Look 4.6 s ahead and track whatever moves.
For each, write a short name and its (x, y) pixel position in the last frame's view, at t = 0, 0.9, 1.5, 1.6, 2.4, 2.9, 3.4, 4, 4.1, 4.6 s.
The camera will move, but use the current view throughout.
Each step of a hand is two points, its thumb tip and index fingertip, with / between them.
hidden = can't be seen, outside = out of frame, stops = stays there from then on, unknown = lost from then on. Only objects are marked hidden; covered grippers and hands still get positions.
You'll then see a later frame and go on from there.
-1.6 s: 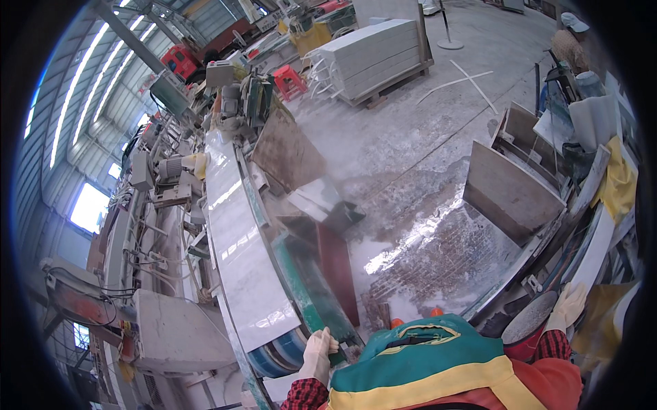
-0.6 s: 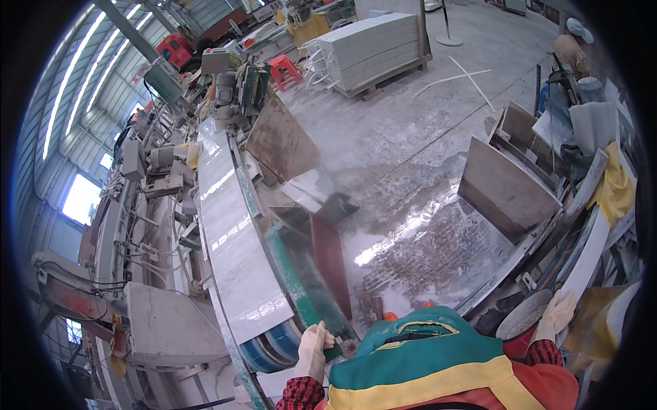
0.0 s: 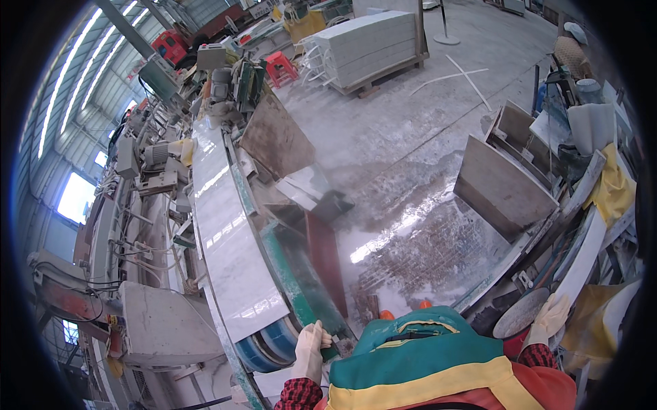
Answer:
white rectangular stone tile: (579, 266) (577, 270) (577, 265) (578, 267) (318, 303) (269, 337) (267, 330) stops
left hand: (319, 321)/(323, 332) (319, 321)/(323, 332) (321, 321)/(327, 332) (321, 321)/(327, 332) (326, 317)/(333, 302) (269, 347)/(269, 339) (267, 339)/(267, 334) (264, 337)/(268, 333) (264, 336)/(272, 334) (267, 333)/(281, 348)

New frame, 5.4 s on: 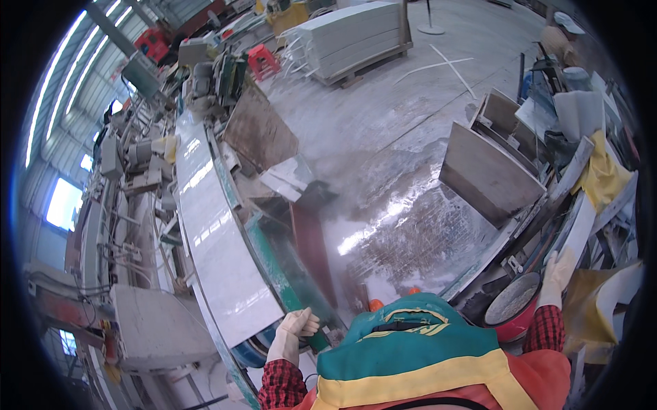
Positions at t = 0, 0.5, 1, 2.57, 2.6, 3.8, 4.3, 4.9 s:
white rectangular stone tile: (575, 236) (577, 235) (578, 235) (420, 240) (397, 244) (255, 336) (255, 333) (253, 331)
left hand: (309, 309)/(316, 320) (303, 306)/(311, 318) (304, 305)/(312, 316) (319, 301)/(329, 300) (321, 300)/(330, 296) (267, 342)/(263, 337) stops
right hand: (556, 254)/(567, 247) (560, 258)/(568, 260) (555, 262)/(569, 259) (451, 275)/(452, 239) (439, 279)/(436, 242) (383, 285)/(378, 268) (388, 285)/(382, 270) (381, 287)/(376, 272)

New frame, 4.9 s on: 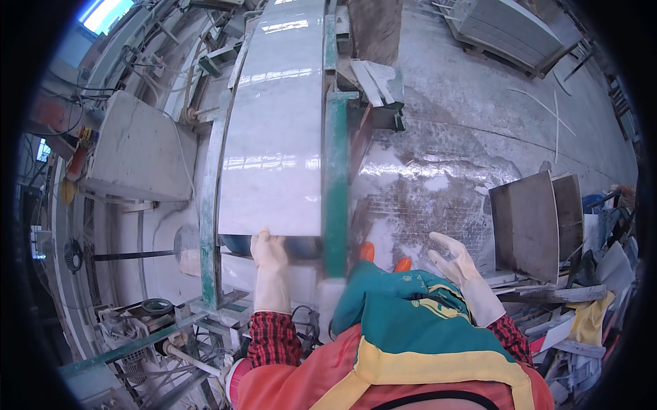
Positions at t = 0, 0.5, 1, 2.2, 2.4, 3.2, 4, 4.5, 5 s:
white rectangular stone tile: (269, 216) (268, 213) (270, 210) (269, 195) stops
left hand: (265, 229)/(262, 222) (263, 225)/(265, 223) (282, 209)/(279, 230) (335, 215)/(332, 226) (336, 217)/(330, 227) (337, 218)/(333, 230) (339, 218)/(336, 231) (344, 220)/(339, 234) (338, 218)/(338, 232)
right hand: (434, 255)/(435, 236) (433, 257)/(434, 240) (470, 269)/(475, 257) (536, 336)/(535, 342) (535, 333)/(538, 340) (532, 335)/(537, 342) (526, 338)/(532, 344) (524, 339)/(530, 345) (522, 340)/(527, 346)

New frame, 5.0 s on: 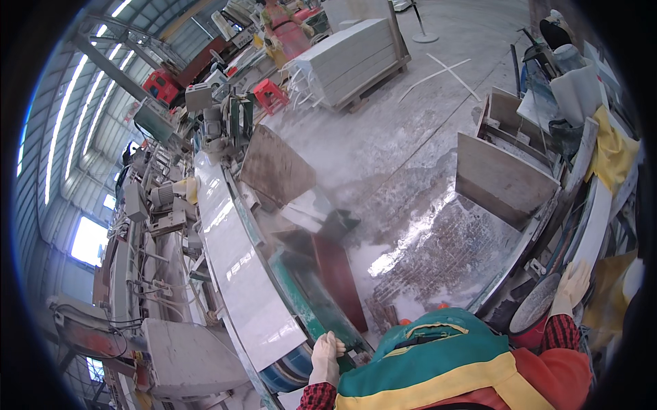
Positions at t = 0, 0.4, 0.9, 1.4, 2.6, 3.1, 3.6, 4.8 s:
white rectangular stone tile: (590, 236) (590, 238) (589, 242) (588, 243) (381, 275) (285, 359) (295, 360) (291, 355)
left hand: (329, 332)/(338, 340) (330, 332)/(339, 341) (330, 332)/(339, 340) (330, 331)/(339, 340) (343, 312)/(356, 299) (290, 369)/(287, 363) (295, 371)/(293, 369) (290, 366)/(298, 370)
right hand: (574, 265)/(586, 260) (573, 268)/(585, 264) (571, 274)/(583, 268) (568, 278)/(581, 274) (420, 311)/(404, 279) (337, 345)/(311, 333) (380, 310)/(367, 297) (395, 310)/(391, 296)

